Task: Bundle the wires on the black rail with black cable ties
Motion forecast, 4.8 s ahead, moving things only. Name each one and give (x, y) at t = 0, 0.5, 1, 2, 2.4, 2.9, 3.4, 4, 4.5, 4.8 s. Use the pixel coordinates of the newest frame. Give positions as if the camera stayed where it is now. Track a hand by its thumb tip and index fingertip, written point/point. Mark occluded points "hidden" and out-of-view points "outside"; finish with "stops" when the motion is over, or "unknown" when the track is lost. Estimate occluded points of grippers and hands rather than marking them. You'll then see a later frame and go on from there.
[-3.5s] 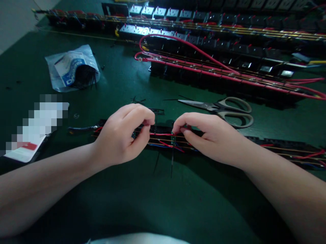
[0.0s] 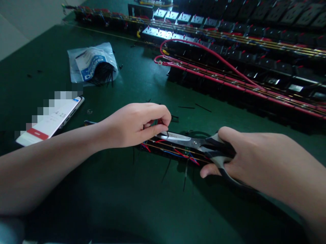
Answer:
right hand: (200, 161)/(226, 151) (209, 161)/(229, 153) (196, 162)/(222, 151) (197, 165)/(219, 151) (196, 165)/(219, 151) (197, 162)/(217, 151) (198, 163)/(218, 151) stops

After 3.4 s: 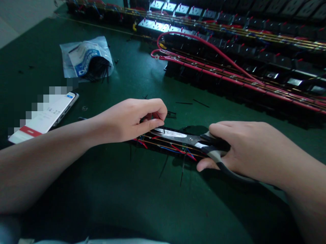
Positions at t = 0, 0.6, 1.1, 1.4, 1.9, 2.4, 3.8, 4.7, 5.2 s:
scissors with grey and black handles: (204, 144) (203, 144) (204, 144) (204, 144) (203, 144) (202, 143) (181, 137) (165, 129) (191, 145)
black cable tie tail: (164, 130) (164, 130) (164, 131) (164, 131) (155, 116) (153, 115) (124, 115) hidden hidden
left hand: (160, 121)/(160, 122) (160, 122)/(160, 123) (159, 122)/(159, 123) (159, 121)/(159, 123) (159, 119)/(157, 120) (158, 117)/(156, 118) (146, 121)/(131, 128) (144, 112)/(124, 118) (138, 102)/(141, 97)
right hand: (195, 158)/(215, 146) (196, 158)/(217, 146) (195, 158)/(218, 147) (194, 158)/(218, 147) (194, 157)/(217, 147) (194, 156)/(209, 143) (172, 155)/(192, 136) (153, 149)/(174, 124) (183, 170)/(218, 155)

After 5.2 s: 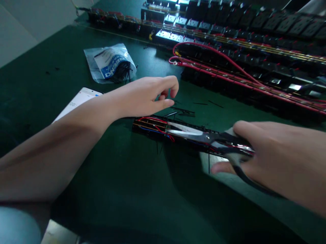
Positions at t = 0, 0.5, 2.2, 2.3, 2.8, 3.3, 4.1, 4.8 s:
scissors with grey and black handles: (216, 141) (226, 185) hidden (222, 175) (219, 173) (225, 182) (223, 184) (217, 173)
left hand: (170, 102)/(171, 98) (163, 143)/(154, 153) (161, 142)/(154, 151) (162, 142)/(154, 151) (162, 140)/(157, 151) (159, 141)/(152, 149) (156, 136)/(149, 142) (153, 136)/(150, 143)
right hand: (212, 163)/(243, 149) (203, 194)/(226, 197) unknown

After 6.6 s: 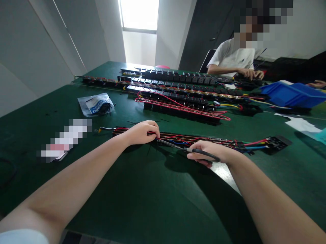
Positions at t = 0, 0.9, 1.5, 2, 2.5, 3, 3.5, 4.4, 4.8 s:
scissors with grey and black handles: (188, 150) (188, 151) (203, 137) (193, 137) (187, 141) stops
long black rail with coloured wires: (193, 142) (192, 142) (191, 142) (203, 166) (208, 173) (207, 174) (206, 174) (210, 173) (211, 173)
left hand: (156, 135)/(159, 139) (158, 145)/(159, 139) (160, 141)/(161, 132) (157, 161)/(161, 153) (159, 167)/(163, 156) (159, 168)/(162, 154) (162, 166)/(161, 155) (147, 128)/(150, 126) (149, 129)/(150, 129)
right hand: (185, 158)/(195, 160) (185, 162)/(196, 160) (198, 146)/(207, 145) (198, 142)/(198, 141) (192, 145)/(191, 142) (191, 144)/(192, 143) (172, 176)/(165, 157) (171, 174)/(167, 157) (171, 173)/(167, 157)

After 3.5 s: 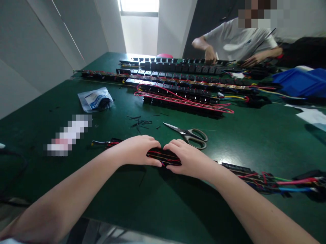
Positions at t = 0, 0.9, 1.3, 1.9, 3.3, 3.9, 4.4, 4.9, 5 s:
thin black cable tie: hidden hidden hidden hidden (174, 143) (176, 143) (180, 140) stops
left hand: (159, 160)/(159, 150) (146, 123)/(149, 121) (148, 124)/(149, 124) (149, 126)/(149, 128) (179, 138)/(173, 135) (181, 142)/(176, 140) (179, 152)/(177, 150) (178, 163)/(180, 156) (178, 163)/(180, 156)
right hand: (169, 170)/(163, 152) (168, 167)/(165, 152) (168, 167)/(165, 152) (168, 167)/(165, 152) (173, 149)/(174, 147) (173, 151)/(172, 148) (181, 138)/(187, 141) (180, 136)/(184, 139) (180, 136)/(184, 139)

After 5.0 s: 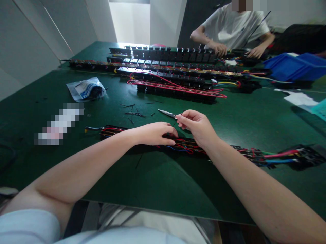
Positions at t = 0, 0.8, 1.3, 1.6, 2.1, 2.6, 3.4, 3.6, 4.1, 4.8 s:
long black rail with coloured wires: (200, 148) (186, 146) stops
thin black cable tie: (176, 121) (167, 126) (167, 131) (166, 135) (165, 135) (163, 139) (164, 138) stops
left hand: (174, 143)/(176, 138) (151, 140)/(153, 135) (159, 138)/(159, 137) (157, 138)/(159, 136) (156, 136)/(159, 136) (157, 136)/(159, 136) (159, 133)/(163, 134) (158, 133)/(163, 136) (159, 136)/(162, 138) (161, 135)/(162, 137)
right hand: (175, 116)/(179, 120) (170, 124)/(172, 123) (170, 132)/(174, 131) (168, 133)/(172, 133) (167, 134)/(170, 136) (167, 142)/(170, 146) (164, 147)/(167, 152) (163, 146)/(166, 151) stops

